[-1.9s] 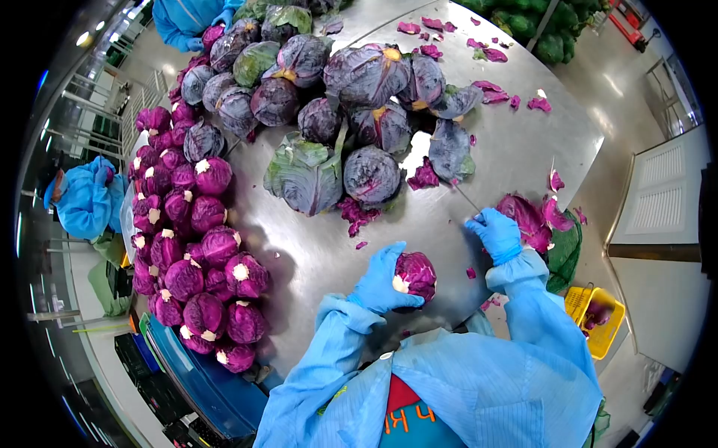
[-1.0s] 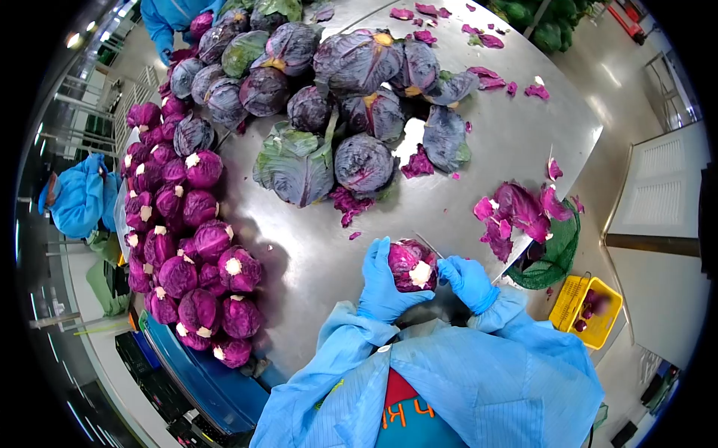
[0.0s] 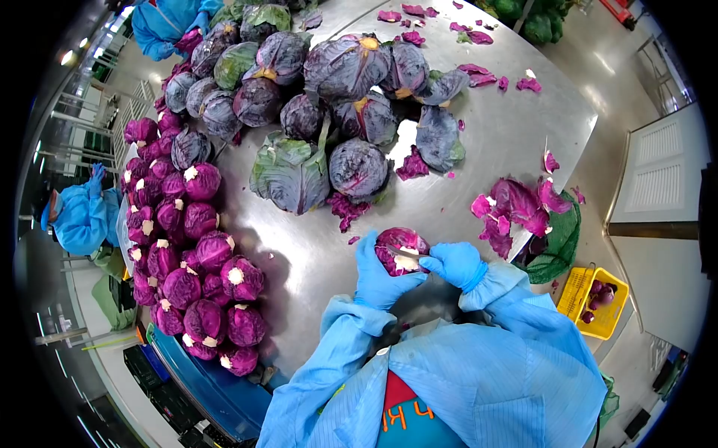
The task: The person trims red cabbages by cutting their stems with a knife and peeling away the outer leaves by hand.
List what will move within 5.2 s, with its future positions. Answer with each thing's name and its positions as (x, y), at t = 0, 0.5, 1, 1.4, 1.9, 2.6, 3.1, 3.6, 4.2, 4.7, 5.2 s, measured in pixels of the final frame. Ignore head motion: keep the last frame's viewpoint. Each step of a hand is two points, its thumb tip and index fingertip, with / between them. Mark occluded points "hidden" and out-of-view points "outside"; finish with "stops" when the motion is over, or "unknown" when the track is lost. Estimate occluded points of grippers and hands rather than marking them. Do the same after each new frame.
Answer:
trimmed red cabbage: (402, 253) (404, 247) (404, 246) (410, 247) (389, 280) (396, 270) (406, 268) (396, 280) (399, 271) (397, 282) (391, 267)
knife: (408, 254) (412, 240) (415, 232) (422, 228) (416, 234) (408, 241) (423, 234) (422, 236) (420, 240) hidden hidden
left hand: (421, 277)/(367, 236) (427, 267)/(378, 233) (426, 263)/(383, 237) (432, 264)/(379, 234) (407, 310)/(362, 261) (411, 279)/(373, 250) (418, 290)/(375, 248) (416, 303)/(376, 255) (415, 298)/(377, 249) (408, 311)/(382, 252) (406, 276)/(358, 255)
right hand: (419, 264)/(433, 262) (418, 250)/(434, 253) (421, 243)/(433, 245) (423, 241)/(416, 223) (493, 215)/(494, 203) (410, 263)/(405, 240) (421, 253)/(419, 241) (465, 208)/(467, 201) (416, 267)/(415, 251) (475, 217)/(478, 198) (413, 261)/(413, 245)

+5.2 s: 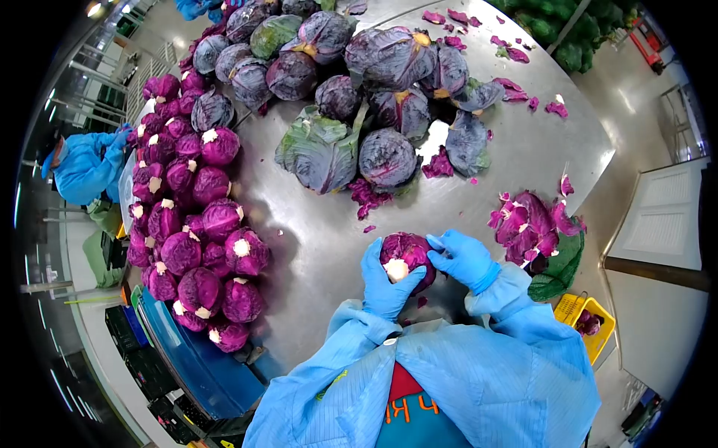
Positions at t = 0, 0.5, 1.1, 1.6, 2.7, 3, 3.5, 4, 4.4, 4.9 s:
trimmed red cabbage: (407, 261) (411, 269) (409, 268) (409, 266) (395, 278) (393, 284) (392, 276) (390, 267) (390, 269) (414, 319)
large purple cabbage leaf: hidden (479, 206) (487, 182) stops
left hand: (420, 272)/(375, 244) (418, 294)/(395, 246) (410, 294)/(398, 240) (409, 293)/(400, 238) (391, 272)/(382, 247) (371, 264)/(363, 239) outside outside/(491, 444) outside/(499, 418) (439, 342)/(459, 322)
right hand: (430, 258)/(431, 243) (489, 211)/(493, 201) (421, 270)/(414, 250) (429, 249)/(431, 233) (399, 274)/(404, 240) (401, 271)/(404, 244) (398, 276)/(404, 249) (397, 274)/(404, 247) (397, 277)/(403, 249) (404, 272)/(393, 250)

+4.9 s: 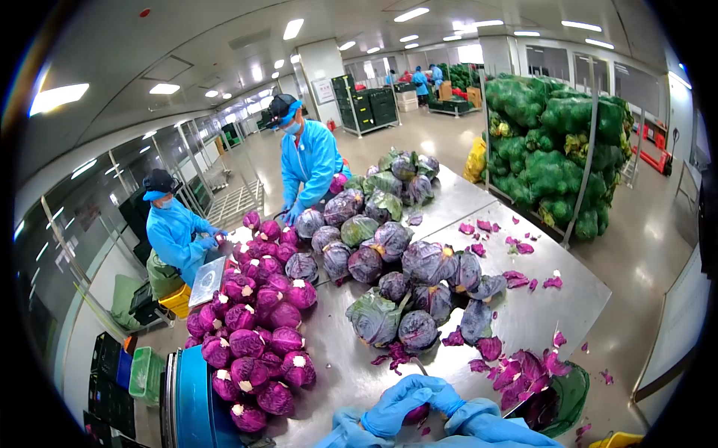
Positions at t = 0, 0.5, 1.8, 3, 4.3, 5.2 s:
trimmed red cabbage: (415, 410) (404, 403) (411, 395) (399, 408) (418, 376) (420, 393)
knife: (423, 371) (425, 374) hidden hidden hidden (422, 400)
pile of purple cabbage leaves: (525, 375) (525, 375) (525, 375) (525, 375) (541, 391) hidden
left hand: (424, 392)/(437, 385) outside (424, 410)/(392, 379) (390, 394)/(400, 399) (422, 396)/(414, 354) (435, 405)/(401, 378)
right hand: (415, 392)/(410, 382) (412, 394)/(416, 384) (422, 392)/(426, 383) (418, 405)/(418, 397) (520, 379)/(529, 367) (431, 408)/(441, 414)

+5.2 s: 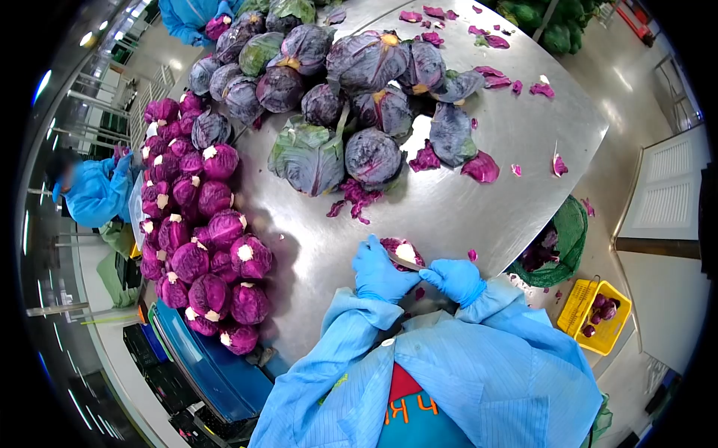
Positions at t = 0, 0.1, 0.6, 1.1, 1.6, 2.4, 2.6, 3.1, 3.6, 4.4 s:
trimmed red cabbage: (401, 256) (401, 256) (401, 255) (404, 258) (398, 260) (392, 263) (390, 260) (382, 254) (388, 252) (389, 268)
knife: (406, 263) (407, 260) (393, 238) (401, 248) (450, 231) (390, 256) (385, 250) (381, 233) (369, 224) hidden
white cabbage stem piece: hidden hidden hidden (411, 252) (424, 233) stops
left hand: (424, 272)/(369, 238) (425, 270)/(370, 238) (424, 262)/(372, 240) (423, 269)/(375, 240) (418, 275)/(370, 244) (412, 279)/(363, 245) (412, 275)/(364, 244) (406, 264)/(354, 234) (408, 266)/(361, 230) (403, 290)/(370, 241)
right hand: (419, 276)/(434, 277) (419, 271)/(436, 274) (408, 249)/(427, 258) (415, 259)/(434, 267) (454, 240)/(465, 246) (406, 261)/(418, 265) (402, 257)/(419, 262) (394, 246)/(408, 249) (391, 244)/(387, 230) (421, 221)/(425, 217)

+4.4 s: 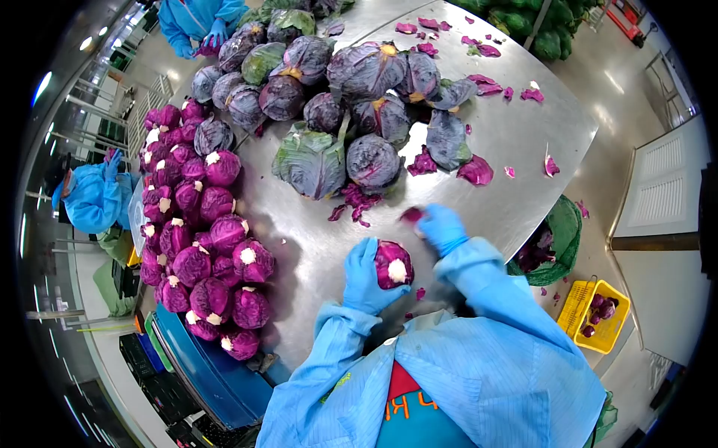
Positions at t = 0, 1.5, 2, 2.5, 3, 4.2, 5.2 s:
trimmed red cabbage: (392, 267) (391, 267) (381, 271) (387, 280) (373, 286) (370, 292) (356, 292)
knife: hidden hidden (441, 226) (390, 238) hidden hidden hidden
left hand: (405, 287)/(372, 240) (408, 287)/(362, 248) (396, 295)/(352, 253) (404, 296)/(357, 258) (375, 296)/(346, 267) (368, 316)/(353, 266) (324, 282)/(346, 273)
right hand: (420, 222)/(424, 218) (395, 270)/(403, 246) (450, 247)/(454, 241) (393, 268)/(397, 255) (468, 215)/(475, 205) (459, 213)/(461, 193) (476, 225)/(483, 217)

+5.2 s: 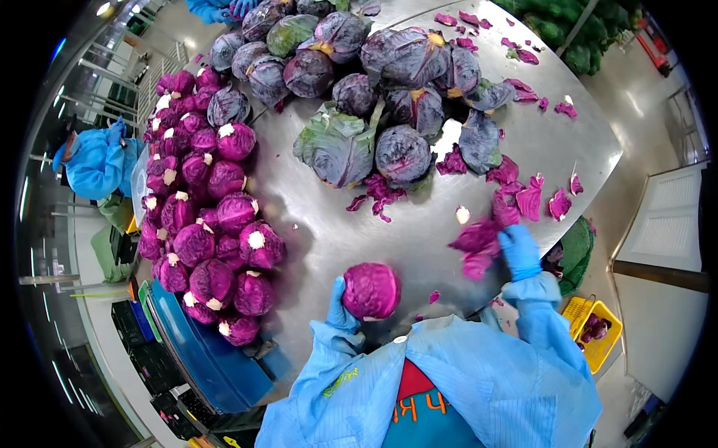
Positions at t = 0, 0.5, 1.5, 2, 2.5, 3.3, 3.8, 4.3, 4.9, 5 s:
trimmed red cabbage: (370, 291) (397, 268) (395, 254) (402, 250) (401, 249) (413, 257) (420, 262) (384, 262) (390, 262) (391, 265)
knife: hidden (428, 243) (435, 239) (407, 247) (400, 233) (415, 228) (440, 224) (415, 197) (379, 162) (384, 167)
left hand: (339, 278)/(361, 269) (374, 268)/(372, 253) (414, 269)/(365, 233) (422, 269)/(376, 231) (419, 263)/(385, 235) (429, 274)/(393, 233) (423, 291)/(411, 239) (402, 281)/(367, 237) (404, 274)/(380, 251) (404, 276)/(380, 253)
right hand: (498, 235)/(506, 227) (420, 272)/(419, 245) (448, 256)/(449, 260) (421, 254)/(432, 260) (413, 246)/(425, 246) (422, 230)/(425, 221) (440, 229)/(443, 221) (512, 187)/(531, 158) (390, 182)/(381, 152) (391, 185)/(385, 156)

